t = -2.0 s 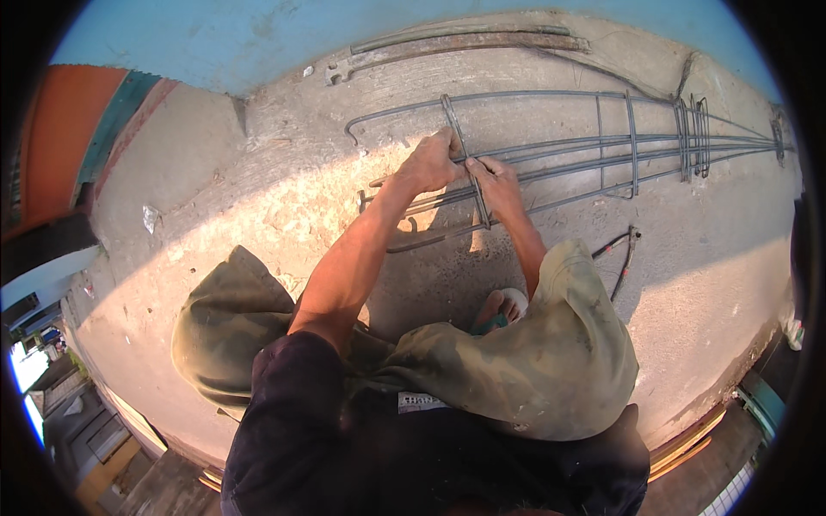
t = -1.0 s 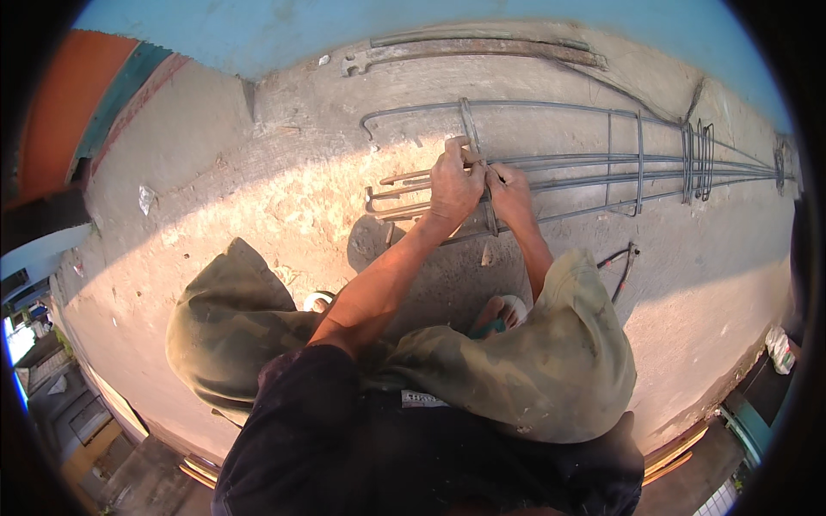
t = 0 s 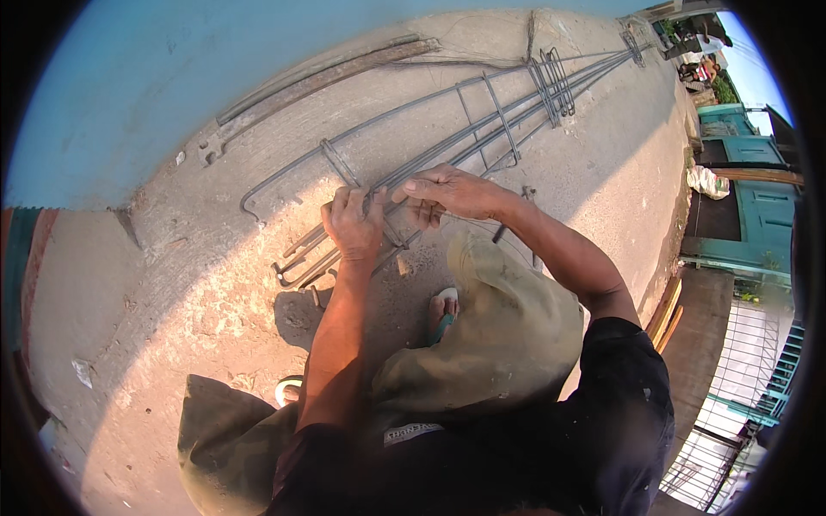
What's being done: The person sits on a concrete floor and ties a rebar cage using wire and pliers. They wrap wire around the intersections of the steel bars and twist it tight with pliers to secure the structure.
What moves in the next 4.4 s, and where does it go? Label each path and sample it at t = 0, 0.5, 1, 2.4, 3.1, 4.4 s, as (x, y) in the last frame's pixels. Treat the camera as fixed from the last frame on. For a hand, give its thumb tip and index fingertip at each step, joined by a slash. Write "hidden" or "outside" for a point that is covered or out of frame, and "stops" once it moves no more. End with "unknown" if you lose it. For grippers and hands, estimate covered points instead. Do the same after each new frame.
pliers with black and red handles: (521, 215) (530, 216) (460, 188) (469, 174) (431, 167) (441, 138)
piece of thin tie wire: (386, 200) (372, 151) (396, 134) hidden hidden hidden
left hand: (379, 193)/(368, 190) (379, 183)/(368, 191) (375, 185)/(372, 197) (441, 179)/(433, 155) (417, 193)/(417, 141) (442, 159)/(436, 156)
right hand: (420, 181)/(420, 195) (511, 219)/(524, 222) (481, 213)/(476, 208) (452, 184)/(460, 171) (468, 151)/(451, 141) (458, 119)/(432, 106)

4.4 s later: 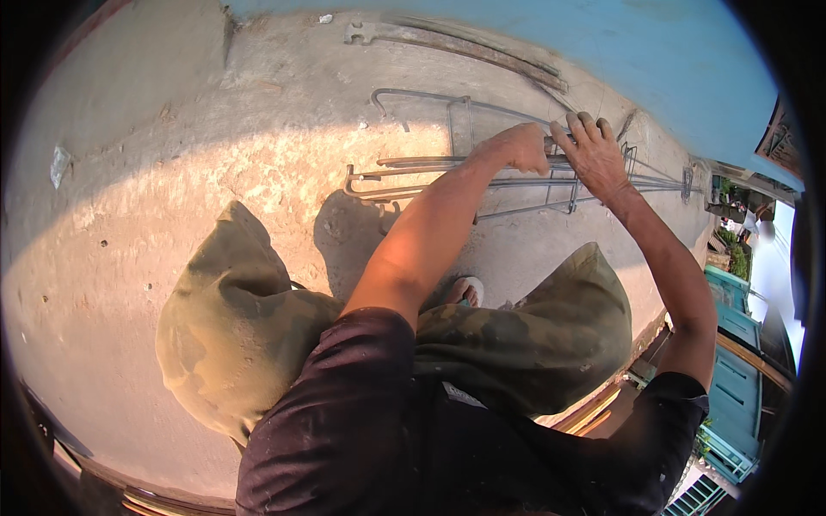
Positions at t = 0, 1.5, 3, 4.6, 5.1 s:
pliers with black and red handles: (552, 152) (546, 184) (548, 176) (547, 167) (540, 165)
left hand: (537, 168)/(530, 162) (530, 198)/(531, 165) (540, 173)/(546, 157) (529, 174)/(530, 166) (535, 181)/(524, 172)
right hand: (572, 147)/(564, 126) (543, 198)/(554, 211) (566, 198)/(571, 193) unknown

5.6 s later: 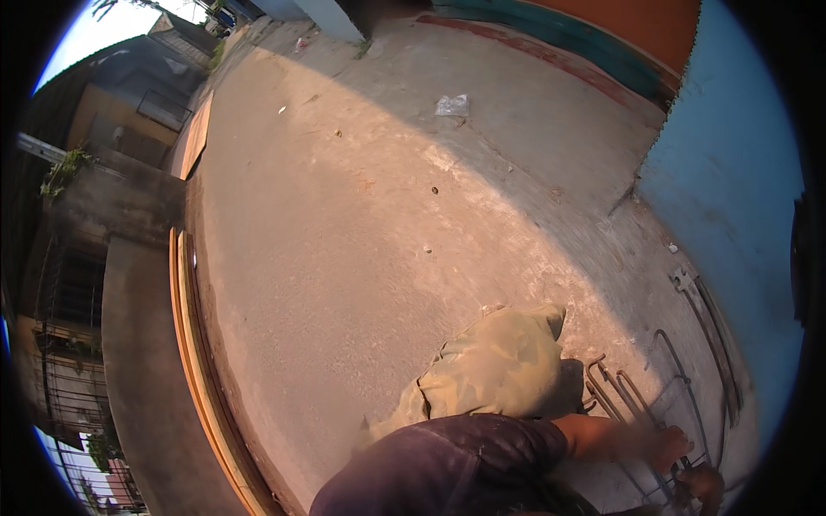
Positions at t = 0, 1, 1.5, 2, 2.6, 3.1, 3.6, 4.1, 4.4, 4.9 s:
pliers with black and red handles: (679, 470) (664, 480) (655, 473) (640, 478) (642, 471) (648, 464) (656, 470) (658, 500) outside outside
piece of thin tie wire: hidden outside outside outside outside (656, 512) (671, 487) (685, 461) (633, 512) hidden
left hand: (666, 467)/(677, 455) (660, 465)/(672, 461) (667, 452)/(657, 466) (654, 443)/(651, 457) (651, 437)/(651, 450) (646, 440)/(648, 448) (662, 436)/(666, 441) (677, 469)/(670, 481) (655, 494)/(642, 501) unknown
right hand: (680, 481)/(681, 483) (679, 478)/(675, 493) (667, 482)/(658, 492) outside/(635, 512) outside (666, 476)/(675, 472) (642, 490)/(642, 491) (636, 513)/(642, 500) outside unknown

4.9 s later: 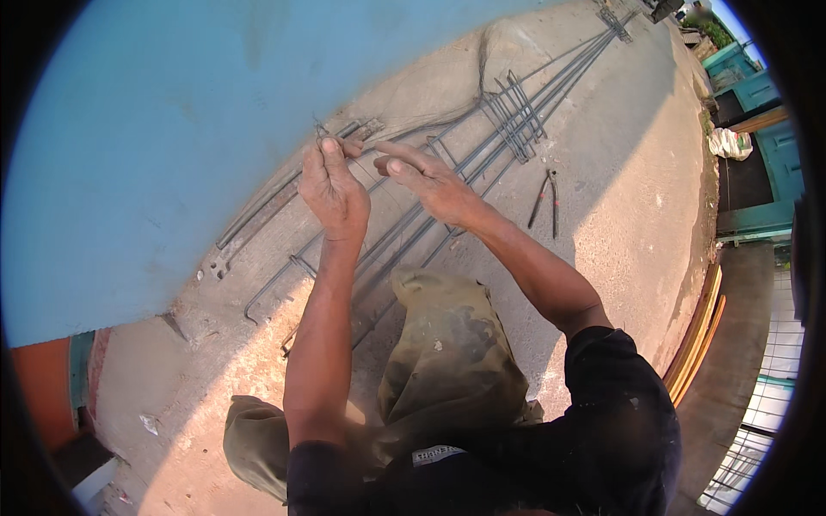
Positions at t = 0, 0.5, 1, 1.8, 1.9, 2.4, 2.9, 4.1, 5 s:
piece of thin tie wire: (361, 148) (342, 71) (455, 62) hidden hidden hidden hidden hidden hidden
rectangular steel stirrup: (447, 157) (447, 157) (447, 157) (440, 183) (421, 196) (399, 225) (398, 221) hidden (381, 233)
rectangular steel stirrup: (503, 128) (503, 128) (503, 128) (459, 178) (465, 178) (485, 144) stops
long rebar cage: (426, 206) (426, 206) (426, 206) (426, 206) (426, 206) (426, 206) (426, 206) (469, 156) (416, 213)
left hand: (327, 140)/(345, 148) (304, 50)/(324, 70) (446, 61)/(466, 77) (423, 163)/(429, 171) (398, 173)/(408, 180) (369, 195)/(380, 205) (375, 191)/(382, 200) (436, 121)/(419, 126) (359, 192)/(335, 194)
right hand: (392, 163)/(383, 150) (394, 88)/(379, 71) (541, 81)/(523, 51) (453, 180)/(457, 179) (459, 175)/(461, 174) (460, 176)/(462, 169) (422, 254)/(429, 247) (514, 153)/(512, 160) (409, 265)/(413, 255)

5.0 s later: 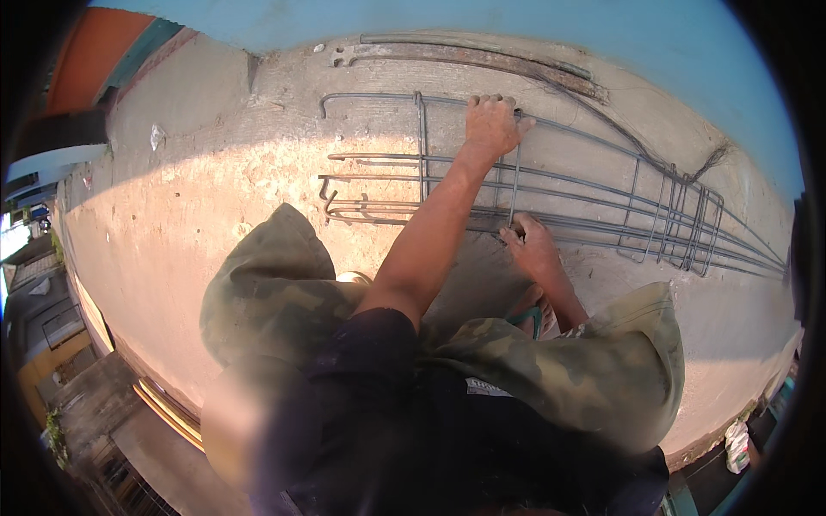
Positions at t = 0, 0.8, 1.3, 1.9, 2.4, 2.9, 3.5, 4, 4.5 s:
piece of thin tie wire: hidden hidden hidden hidden hidden (546, 154) (537, 148) (525, 128) (524, 124)
rectangular steel stirrup: (516, 177) (528, 178) (515, 181) (517, 184) (515, 183) (509, 187) (506, 190) stops
left hand: (534, 125)/(511, 104) (430, 119)/(433, 128) (430, 103)/(411, 101) (538, 118)/(521, 127) (526, 127)/(518, 127) stops
right hand: (506, 227)/(516, 223) (513, 214)/(519, 218) (502, 214)/(504, 210) (509, 217)/(510, 211) (509, 221)/(508, 217) (564, 160)/(561, 160) (546, 148)/(535, 145) (524, 136)/(516, 138) (522, 142)/(516, 138)

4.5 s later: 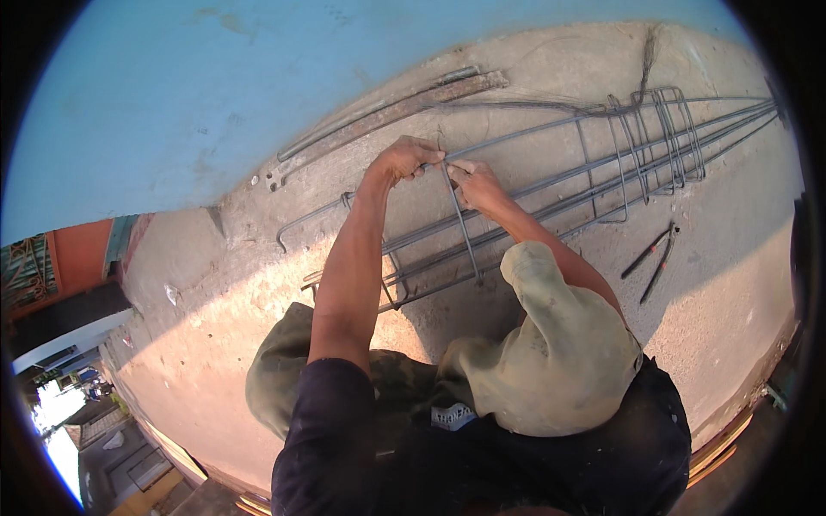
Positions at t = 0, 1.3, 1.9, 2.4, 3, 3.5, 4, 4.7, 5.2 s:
piece of thin tie wire: (443, 155) (453, 168) (452, 160) (451, 157) (433, 168) (433, 161) (436, 159) (439, 157) (460, 151)
rectangular steel stirrup: (462, 221) (471, 219) (479, 219) (479, 224) (433, 174) (431, 170) hidden hidden (481, 212)
long rebar cage: (519, 206) (525, 204) (529, 202) (530, 203) (529, 199) (553, 188) (552, 181) (546, 188) (533, 198)
left hand: (445, 157)/(442, 158) (451, 154)/(444, 161) (450, 155)/(448, 157) (449, 153)/(444, 156) (433, 172)/(427, 160) (426, 162)/(425, 147) (426, 146)/(413, 131) (437, 147)/(428, 135) (451, 158)/(446, 150)
right hand: (449, 173)/(445, 171) (460, 184)/(457, 178) (457, 171)/(453, 169) (455, 172)/(451, 164) (443, 177)/(441, 182) (439, 174)/(435, 172) (440, 173)/(439, 164) (448, 172)/(443, 163) (481, 153)/(477, 152)

